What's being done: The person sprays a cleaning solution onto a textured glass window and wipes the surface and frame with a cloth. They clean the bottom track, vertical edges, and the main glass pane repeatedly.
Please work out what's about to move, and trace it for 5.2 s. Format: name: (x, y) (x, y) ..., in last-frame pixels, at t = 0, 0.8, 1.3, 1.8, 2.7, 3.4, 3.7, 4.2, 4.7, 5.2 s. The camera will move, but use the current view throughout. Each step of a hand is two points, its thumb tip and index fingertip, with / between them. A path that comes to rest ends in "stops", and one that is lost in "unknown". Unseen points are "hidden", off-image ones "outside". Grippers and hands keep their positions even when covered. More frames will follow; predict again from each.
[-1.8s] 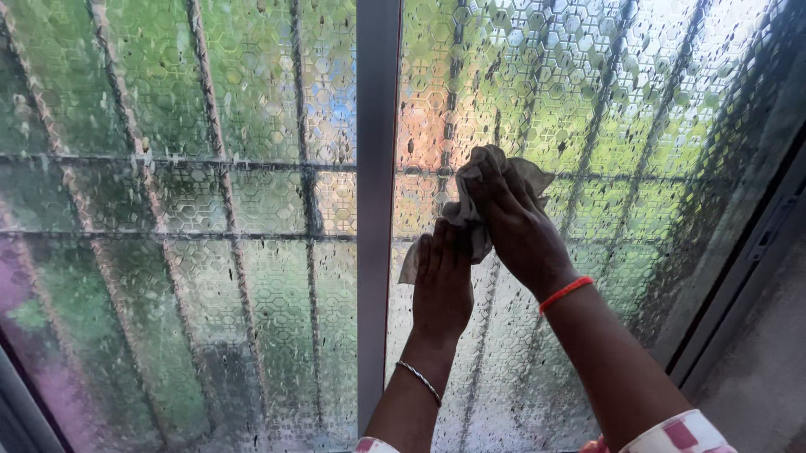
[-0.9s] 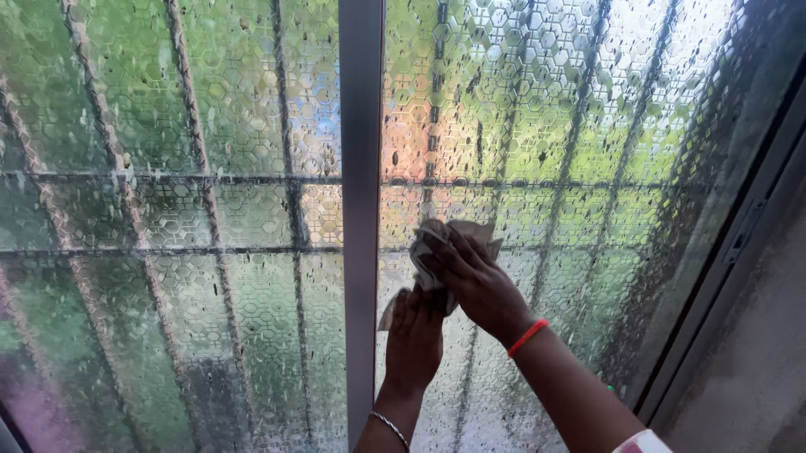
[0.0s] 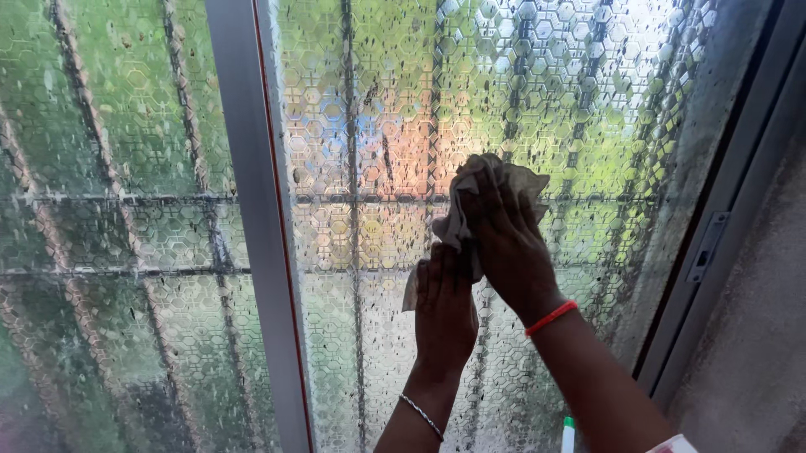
grey-beige cleaning cloth: (474, 211) (450, 269) (441, 355) (437, 384) (429, 442) (442, 408) outside (458, 295) (525, 305) (608, 193)
left hand: (462, 294)/(462, 259) (442, 336)/(443, 303) (440, 419)/(440, 388) (435, 443)/(438, 409) outside outside/(439, 443) outside (467, 362)/(461, 326) (515, 364)/(515, 328) (582, 282)/(589, 231)
right hand: (473, 234)/(464, 193) (461, 295)/(444, 258) (445, 379)/(427, 348) (453, 398)/(425, 375) outside/(418, 436) (447, 442)/(427, 409) outside (478, 319)/(458, 286) (541, 322)/(518, 293) (613, 218)/(601, 179)

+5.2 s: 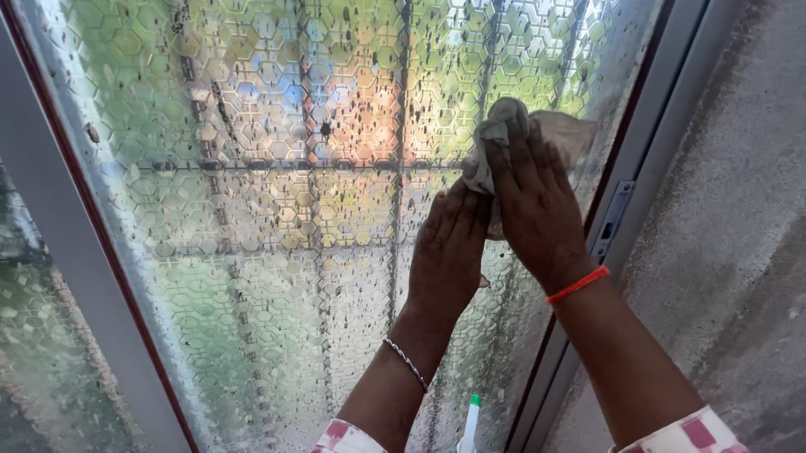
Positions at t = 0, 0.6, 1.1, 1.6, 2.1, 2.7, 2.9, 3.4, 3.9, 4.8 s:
grey-beige cleaning cloth: (501, 157) (545, 186) (597, 137) (559, 266) (619, 176) (566, 336) (569, 300) (543, 365) (550, 350) (523, 416)
left hand: (476, 259)/(482, 201) (491, 261)/(515, 220) (542, 219)/(557, 180) (511, 318)/(530, 291) (569, 275)/(589, 214) (531, 349)/(552, 325) (551, 360)/(555, 323) (535, 423)/(531, 386) (541, 410)/(540, 376) outside/(523, 424)
right hand: (505, 186)/(491, 139) (549, 213)/(543, 170) (582, 176)/(595, 131) (548, 298)/(558, 267) (620, 224)/(631, 178) (553, 361)/(570, 331) (564, 336)/(577, 303) (545, 396)/(551, 362) (562, 369)/(560, 346) (538, 432)/(538, 407)

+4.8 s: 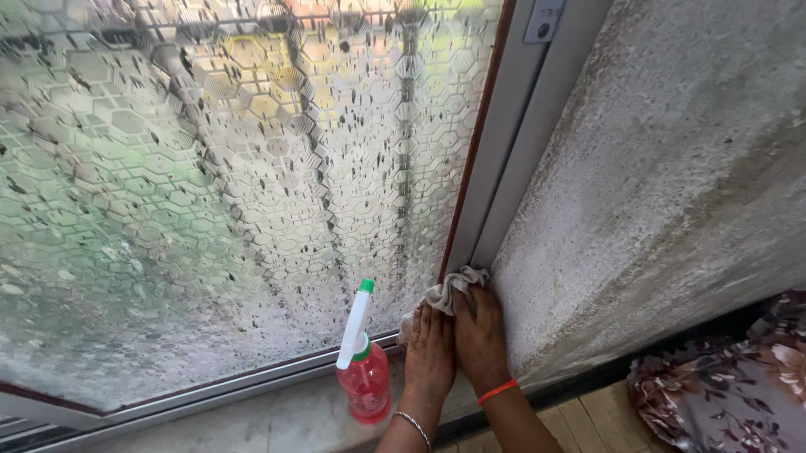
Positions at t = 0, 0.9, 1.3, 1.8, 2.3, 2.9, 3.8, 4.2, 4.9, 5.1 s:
grey-beige cleaning cloth: (445, 293) (440, 320) (425, 338) (440, 264) (476, 143) (505, 68) outside hidden hidden hidden
left hand: (449, 336)/(447, 300) (437, 362)/(437, 328) (437, 371)/(429, 333) (462, 321)/(430, 271) (466, 249)/(458, 188) (466, 189)/(470, 122) outside outside unknown
right hand: (457, 311)/(458, 285) (451, 343)/(448, 314) (435, 350)/(439, 326) (452, 288)/(455, 258) (471, 197)/(471, 153) (511, 133)/(505, 58) outside unknown

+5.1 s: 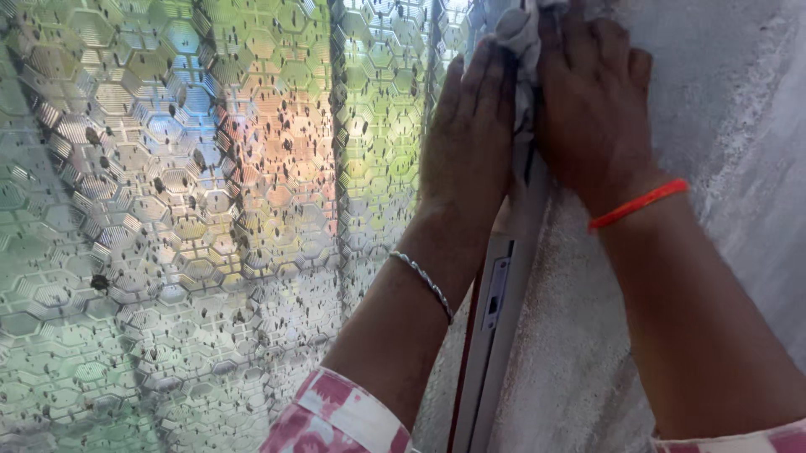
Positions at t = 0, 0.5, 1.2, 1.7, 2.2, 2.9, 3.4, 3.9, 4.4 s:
grey-beige cleaning cloth: (523, 63) (492, 147) (346, 153) (385, 191) (361, 179) outside outside outside outside
left hand: (505, 128)/(508, 55) (463, 214)/(468, 152) (276, 229)/(263, 148) (346, 262)/(346, 200) (333, 254)/(326, 192) outside outside outside outside
right hand: (552, 84)/(554, 30) (493, 186)/(510, 132) (303, 206)/(310, 123) (385, 235)/(384, 178) (363, 217)/(388, 154) outside outside outside outside

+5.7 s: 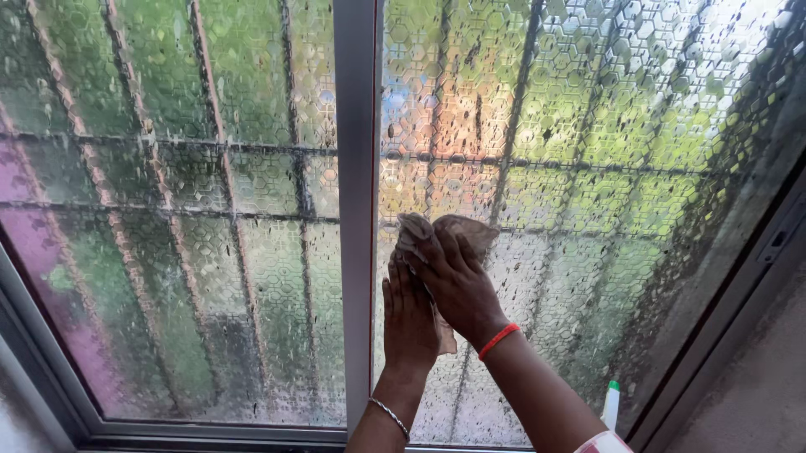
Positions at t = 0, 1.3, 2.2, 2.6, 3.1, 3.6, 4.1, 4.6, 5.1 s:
grey-beige cleaning cloth: (431, 248) (452, 238) (591, 274) (608, 320) (624, 315) (608, 364) (642, 355) (691, 326) (640, 395)
left hand: (429, 299)/(409, 261) (441, 285)/(430, 250) (562, 307)/(587, 270) (573, 344)/(601, 312) (583, 342)/(611, 315) (557, 382)/(594, 365) (617, 351)/(638, 336) (690, 374)/(686, 337) (672, 451)/(638, 411)
right hand: (430, 271)/(409, 244) (433, 267)/(432, 231) (596, 295)/(606, 263) (624, 345)/(621, 310) (643, 339)/(628, 318) (634, 392)/(617, 372) (649, 377)/(644, 358) (699, 350)/(700, 332) (648, 430)/(632, 405)

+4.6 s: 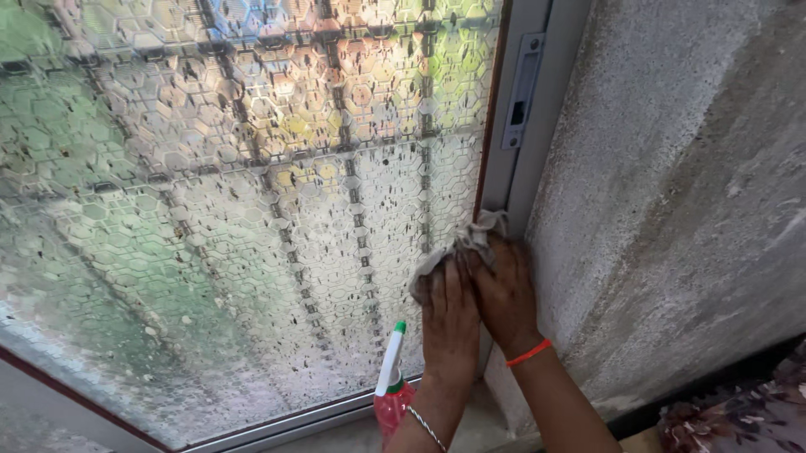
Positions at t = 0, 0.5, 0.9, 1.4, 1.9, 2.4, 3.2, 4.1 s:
grey-beige cleaning cloth: (463, 245) (448, 321) (444, 312) (440, 358) (456, 327) (448, 360) (479, 223) (447, 170)
left hand: (468, 301)/(457, 261) (478, 371)/(444, 340) (464, 375)/(432, 338) (463, 410)/(439, 376) (466, 377)/(451, 346) (457, 402)/(453, 367) (488, 279)/(495, 231) (405, 226)/(420, 181)
right hand: (471, 273)/(469, 252) (453, 358)/(439, 335) (455, 348)/(445, 325) (452, 387)/(442, 366) (465, 355)/(464, 335) (459, 394)/(465, 360) (486, 278)/(495, 238) (440, 218)/(448, 176)

